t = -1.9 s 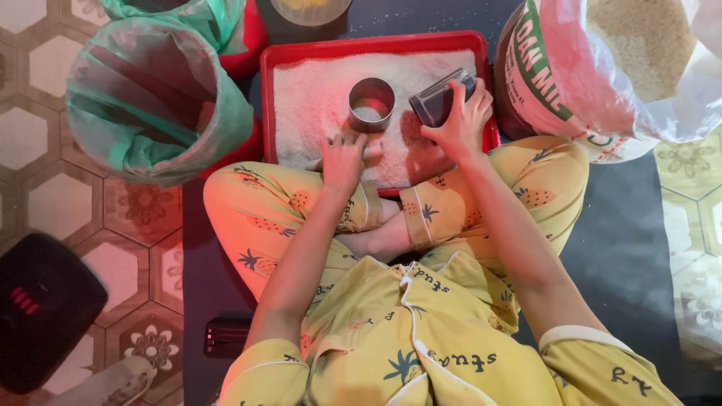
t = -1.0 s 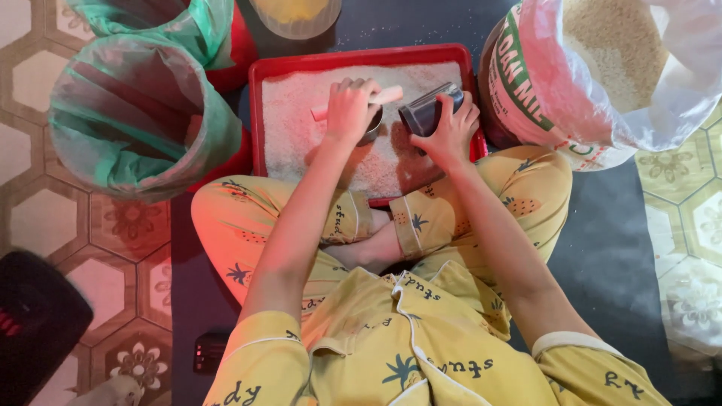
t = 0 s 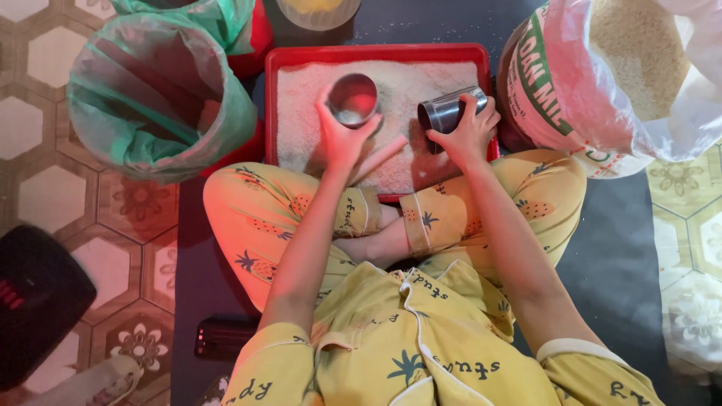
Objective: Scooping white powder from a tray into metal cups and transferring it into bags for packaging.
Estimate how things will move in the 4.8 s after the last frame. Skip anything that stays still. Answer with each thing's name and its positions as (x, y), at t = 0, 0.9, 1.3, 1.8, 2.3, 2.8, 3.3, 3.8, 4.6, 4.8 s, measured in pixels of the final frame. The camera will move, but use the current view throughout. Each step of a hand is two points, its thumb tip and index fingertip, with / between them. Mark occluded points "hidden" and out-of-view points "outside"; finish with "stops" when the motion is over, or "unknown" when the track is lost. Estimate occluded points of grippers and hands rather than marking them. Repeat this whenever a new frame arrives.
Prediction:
small metal cup: (353, 101) (93, 148) (129, 115) (106, 109) (324, 64) (375, 111) (375, 111) (375, 111) (355, 113) (371, 116)
large metal cup: (451, 111) (450, 111) (451, 111) (452, 111) (455, 109) (454, 111) (454, 110) (453, 109) (445, 92) (434, 99)
left hand: (383, 113)/(332, 82) (148, 148)/(40, 116) (149, 151)/(102, 88) (145, 138)/(109, 70) (341, 103)/(309, 16) (346, 91)/(323, 60) (242, 105)/(231, 91) (356, 120)/(357, 106) (367, 112)/(358, 107) (385, 119)/(372, 120)
right hand: (426, 132)/(462, 98) (431, 132)/(461, 95) (432, 134)/(460, 97) (433, 134)/(462, 96) (435, 131)/(466, 95) (432, 132)/(464, 99) (431, 130)/(464, 96) (431, 130)/(465, 97) (422, 115)/(453, 79) (416, 115)/(452, 84)

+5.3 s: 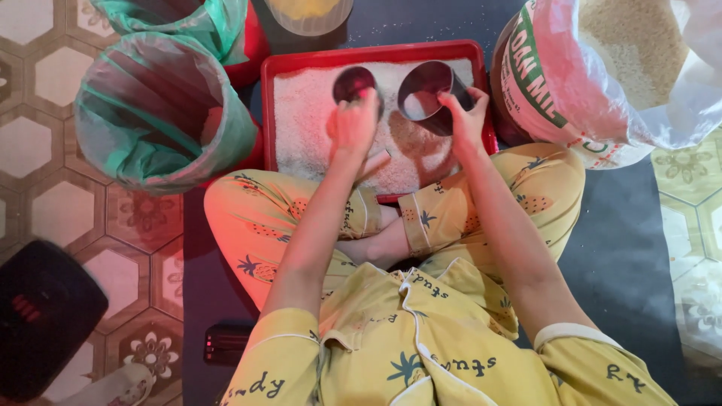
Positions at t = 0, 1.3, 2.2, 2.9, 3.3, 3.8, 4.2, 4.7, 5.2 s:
small metal cup: (358, 92) (369, 116) (369, 116) (369, 116) (369, 116) (364, 117) (361, 117) (219, 135) (104, 178)
large metal cup: (434, 96) (407, 54) (436, 111) stops
white plastic tube: (371, 165) (363, 169) (364, 122) (372, 107) (369, 129) (361, 160) stops
left hand: (378, 100)/(371, 98) (362, 173)/(350, 163) (361, 138)/(350, 125) (365, 115)/(367, 94) (372, 134)/(370, 113) (384, 147)/(347, 104) (392, 130)/(343, 93) (258, 147)/(174, 127) (145, 177)/(64, 146)
right hand: (440, 89)/(469, 86) (385, 92)/(414, 48) (417, 138)/(441, 97) (422, 128)/(448, 92) (423, 130)/(447, 92) (425, 129)/(448, 93) (417, 133)/(448, 98) stops

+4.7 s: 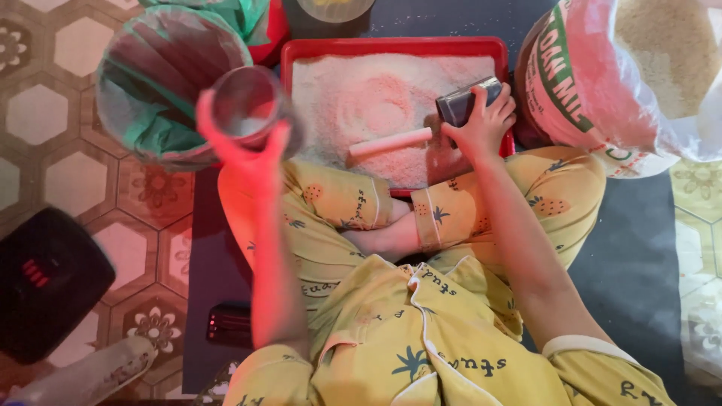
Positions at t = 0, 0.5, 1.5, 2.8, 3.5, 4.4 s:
small metal cup: (253, 111) (135, 146) (153, 90) (382, 103) (396, 93) (405, 102)
left hand: (288, 126)/(209, 99) (174, 149)/(98, 111) (183, 103)/(125, 36) (405, 104)/(396, 102) (423, 106)/(412, 102) (426, 117)/(417, 117)
right hand: (442, 123)/(474, 91) (445, 122)/(474, 88) (446, 119)/(476, 86) (446, 113)/(480, 78) (462, 88)/(496, 84) (448, 104)/(492, 72)

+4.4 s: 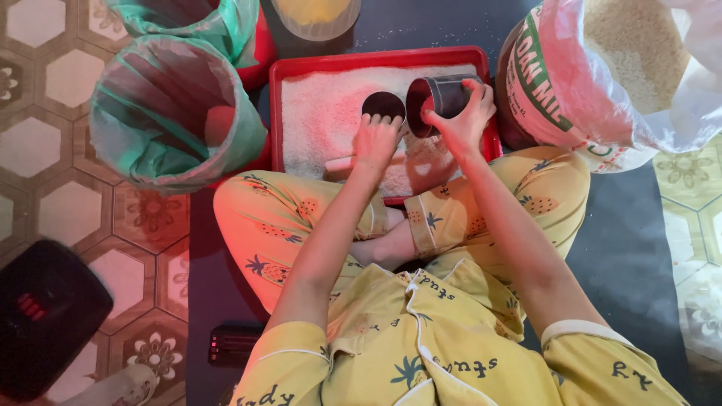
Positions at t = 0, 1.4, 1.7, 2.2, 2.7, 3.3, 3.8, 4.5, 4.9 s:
small metal cup: (382, 113) (383, 116) (383, 116) (383, 116) (383, 116) (369, 110) (155, 194) (144, 166) (40, 116)
large metal cup: (441, 103) (444, 95) (449, 115) stops
white plastic tube: (363, 160) (386, 142) (393, 101) (382, 90) (394, 142) (380, 153) stops
left hand: (405, 126)/(396, 126) (384, 153)/(380, 135) (391, 111)/(387, 93) (383, 98)/(381, 84) (392, 152)/(392, 131) (391, 124)/(357, 92) (191, 198)/(101, 191) (171, 185)/(118, 122) (86, 108)/(54, 72)
right hand: (424, 112)/(463, 79) (430, 130)/(447, 86) (424, 138)/(454, 103) (427, 136)/(455, 102) stops

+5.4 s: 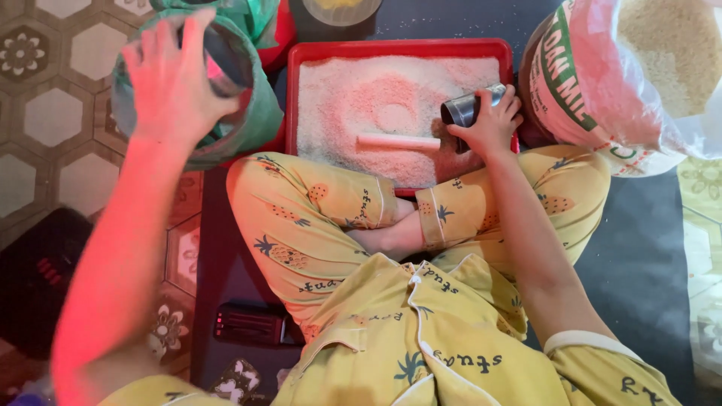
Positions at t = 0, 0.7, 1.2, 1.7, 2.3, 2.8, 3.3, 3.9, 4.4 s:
small metal cup: (214, 62) (380, 97) (387, 115) (382, 78) (394, 105) stops
large metal cup: (474, 107) (479, 87) (449, 98) (461, 96) (466, 74) (430, 54) (465, 92) (472, 112) (471, 111)
white plastic tube: (398, 142) (398, 142) (398, 142) (398, 142) (398, 142) (400, 145) (400, 148) (394, 90) (399, 149)
left hand: (229, 88)/(208, 14) (381, 93)/(361, 81) (393, 118)/(386, 119) (397, 86)/(392, 81) (416, 128)/(407, 109) (389, 151)/(385, 135) (398, 154)/(392, 140) (392, 104)/(386, 89) (395, 158)/(394, 144)
right hand: (451, 127)/(478, 93) (451, 106)/(486, 76) (434, 116)/(460, 80) (463, 95)/(492, 82) (444, 92)/(482, 58) (413, 92)/(429, 53) (446, 126)/(464, 89) (445, 134)/(476, 100) (443, 131)/(474, 99)

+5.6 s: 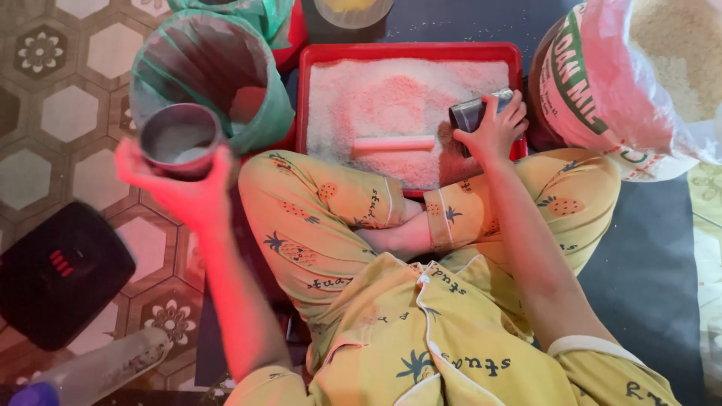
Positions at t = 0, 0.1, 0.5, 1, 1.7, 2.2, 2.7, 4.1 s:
small metal cup: (184, 142) (163, 142) (188, 124) (131, 68) (167, 101) (217, 67) (388, 84) (407, 105)
large metal cup: (481, 111) (482, 111) (483, 109) (482, 108) (482, 109) (486, 109) (485, 107) (474, 91)
left hand: (217, 146)/(130, 140) (203, 144)/(121, 130) (213, 150)/(156, 96) (164, 103)/(92, 31) (188, 127)/(148, 60) (237, 95)/(191, 4) (409, 89)/(383, 71) (425, 121)/(419, 122)
right hand: (458, 132)/(486, 99) (459, 132)/(487, 99) (458, 130)/(487, 97) (458, 130)/(486, 97) (459, 131)/(487, 98) (456, 125)/(489, 97) (455, 119)/(495, 96) (472, 90)/(508, 84)

